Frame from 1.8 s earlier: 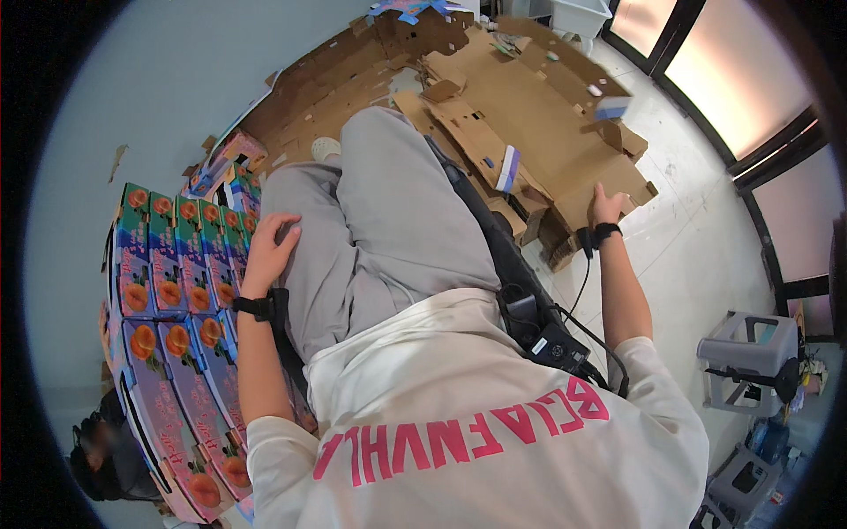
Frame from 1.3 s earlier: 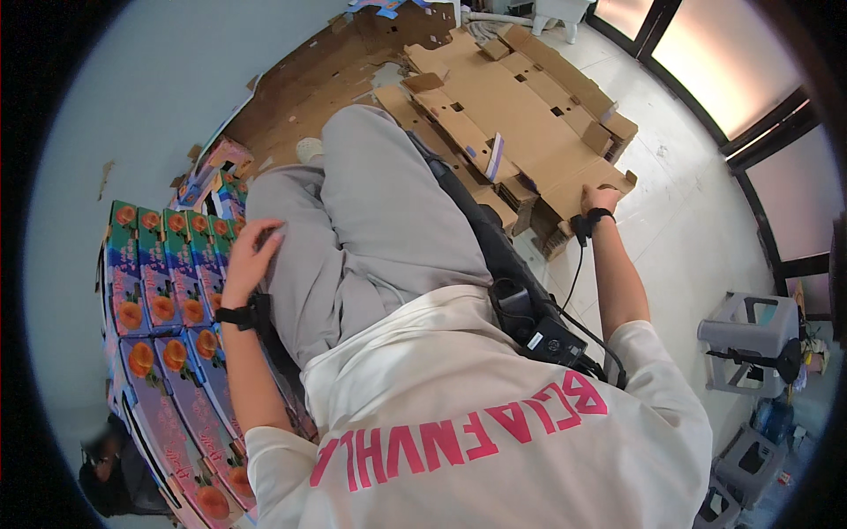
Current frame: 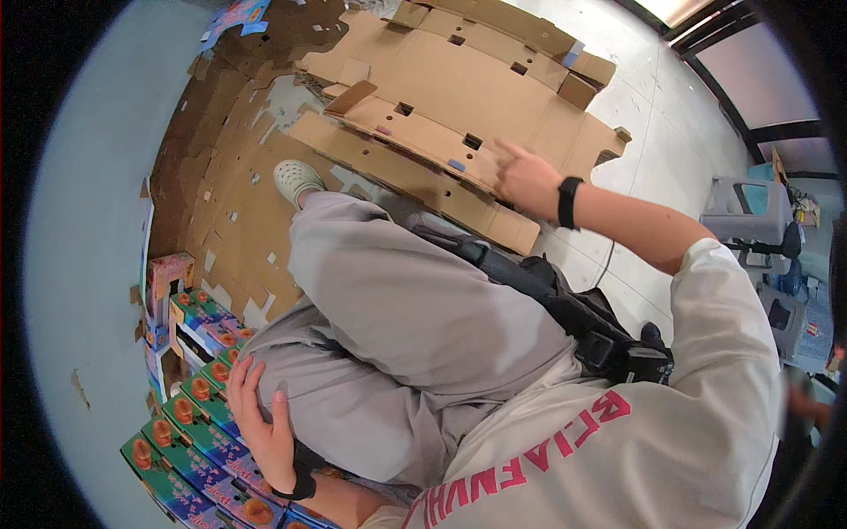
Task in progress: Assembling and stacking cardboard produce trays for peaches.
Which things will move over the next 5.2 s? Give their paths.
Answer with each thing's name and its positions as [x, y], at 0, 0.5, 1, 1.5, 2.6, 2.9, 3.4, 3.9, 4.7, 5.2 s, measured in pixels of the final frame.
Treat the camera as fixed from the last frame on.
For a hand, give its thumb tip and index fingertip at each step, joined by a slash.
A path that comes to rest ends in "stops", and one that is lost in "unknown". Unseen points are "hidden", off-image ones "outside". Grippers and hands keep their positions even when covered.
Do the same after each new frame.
left hand: [278, 393]/[261, 369] [278, 391]/[261, 367] [274, 392]/[259, 367] [263, 390]/[247, 361] [355, 399]/[341, 359] [355, 384]/[354, 354] [367, 383]/[366, 352] [364, 390]/[363, 357] [359, 379]/[354, 351] [354, 362]/[354, 336]
right hand: [507, 196]/[491, 187] [504, 207]/[507, 204] [514, 219]/[511, 199] [531, 205]/[522, 199] [493, 207]/[454, 188] [421, 179]/[365, 161] [384, 169]/[338, 138] [338, 88]/[352, 78] [403, 81]/[396, 67] [562, 72]/[582, 65]

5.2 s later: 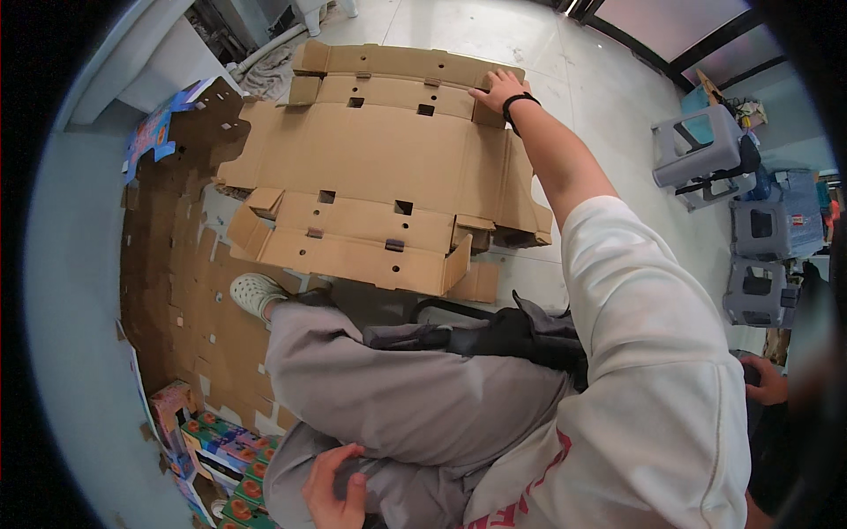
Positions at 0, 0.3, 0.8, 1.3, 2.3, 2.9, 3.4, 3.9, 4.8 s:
left hand: [364, 473]/[355, 449] [354, 461]/[346, 443] [353, 456]/[343, 435] [360, 478]/[353, 455] stops
right hand: [470, 93]/[487, 76] [489, 114]/[490, 81] [492, 121]/[494, 90] [508, 222]/[483, 184] [502, 212]/[480, 184] [505, 215]/[481, 186] [513, 223]/[482, 186] [510, 220]/[481, 186] [508, 213]/[484, 186]

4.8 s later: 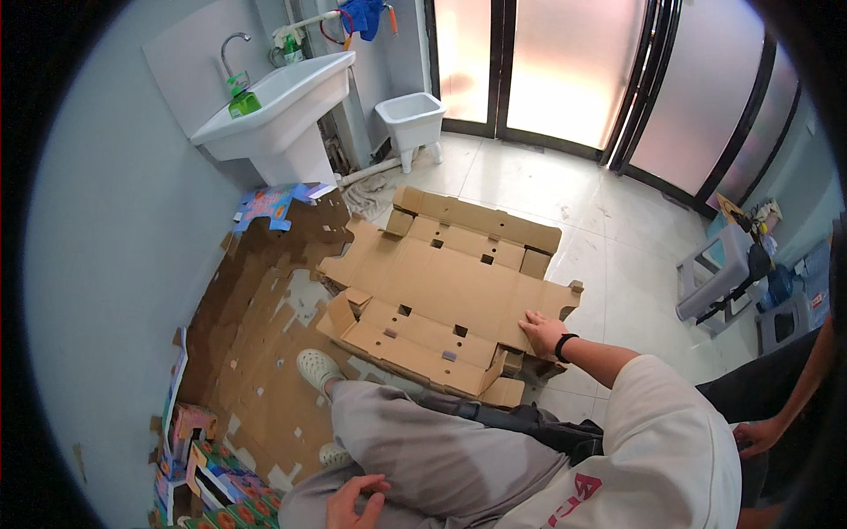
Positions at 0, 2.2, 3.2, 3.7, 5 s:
peach-printed cardboard tray: hidden hidden outside outside [408, 509]
right hand: [540, 347]/[523, 324] [496, 306]/[492, 288] [516, 506]/[481, 504] [503, 499]/[472, 492] [385, 436]/[332, 404]

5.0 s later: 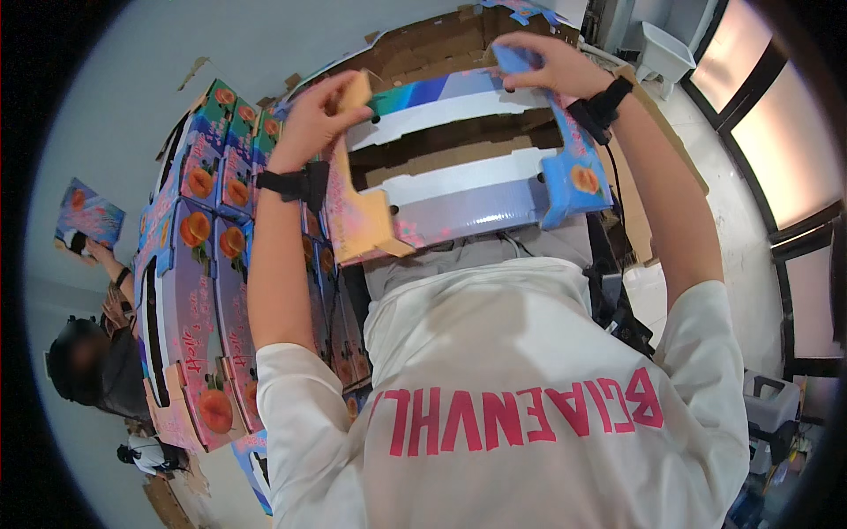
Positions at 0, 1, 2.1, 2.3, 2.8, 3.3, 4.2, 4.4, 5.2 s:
peach-printed cardboard tray: [461, 159] [491, 163] [627, 118] [635, 145] [642, 143] [643, 147] [635, 141] [632, 141] [671, 166]
left hand: [365, 114]/[356, 79] [290, 186]/[308, 181] [331, 193]/[332, 179] [335, 195]/[339, 183] [330, 197]/[335, 186] [329, 199]/[334, 187] [328, 201]/[332, 187] [326, 200]/[329, 187] [318, 199]/[321, 185]
right hand: [514, 82]/[502, 46] [644, 198]/[655, 202] [665, 212]/[660, 215] [657, 232]/[656, 239] [659, 229]/[665, 233] [657, 227]/[662, 231] [656, 210]/[662, 206] [650, 214]/[652, 210] [637, 222]/[645, 211]

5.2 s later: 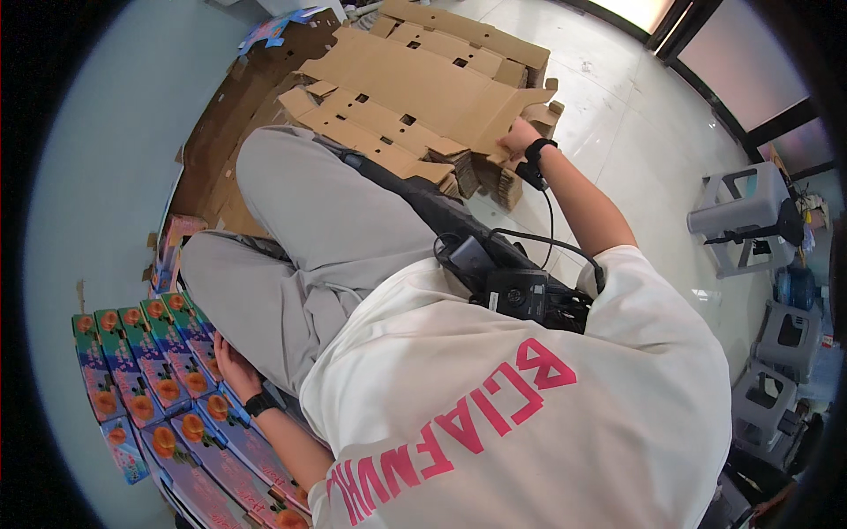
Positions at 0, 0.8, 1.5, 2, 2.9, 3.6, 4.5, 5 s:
peach-printed cardboard tray: [423, 90] [425, 95] [264, 255] stops
peach-printed cardboard tray: [192, 487] [192, 487] [192, 487] [218, 505] [179, 517] [248, 228] [246, 240] [246, 238]
left hand: [223, 342]/[218, 327] [221, 342]/[217, 330] [217, 443]/[196, 438] [250, 528]/outside outside [273, 333]/[227, 313] stops
right hand: [492, 137]/[494, 119] [508, 175]/[519, 156] [511, 166]/[523, 157] [506, 162]/[520, 156] [506, 163]/[517, 164] [478, 85]/[487, 87] [347, 220]/[303, 189] [342, 237]/[296, 211]

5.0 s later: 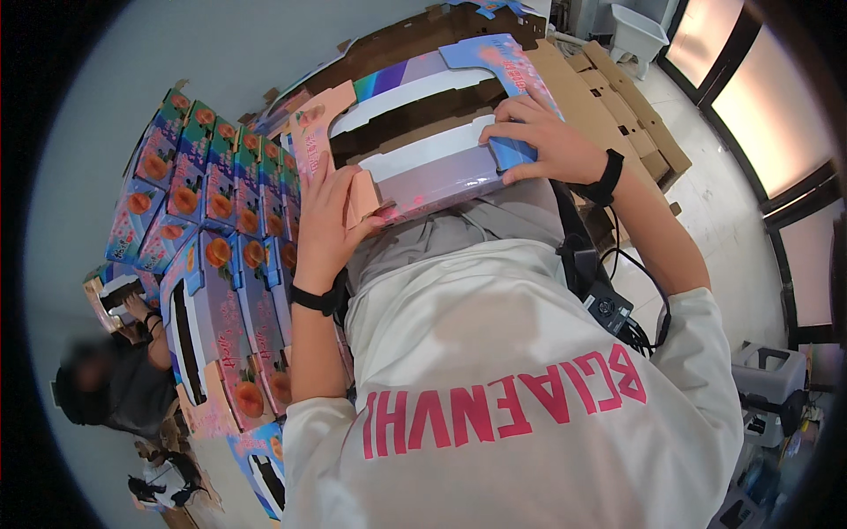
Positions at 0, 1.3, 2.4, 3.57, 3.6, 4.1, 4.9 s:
peach-printed cardboard tray: [421, 132] [432, 139] [459, 171] [587, 132] [587, 132] [581, 128] [587, 132]
left hand: [382, 220]/[358, 171] [332, 98]/[323, 75] [269, 202]/[281, 192] [281, 205]/[290, 193] [281, 205]/[289, 194] [279, 207]/[287, 195] [279, 220]/[285, 208]
right hand: [507, 186]/[488, 141] [476, 57]/[464, 29] [631, 137]/[640, 140] [646, 202]/[651, 204] [646, 202]/[650, 204] [636, 198]/[637, 199] [616, 234]/[635, 227]

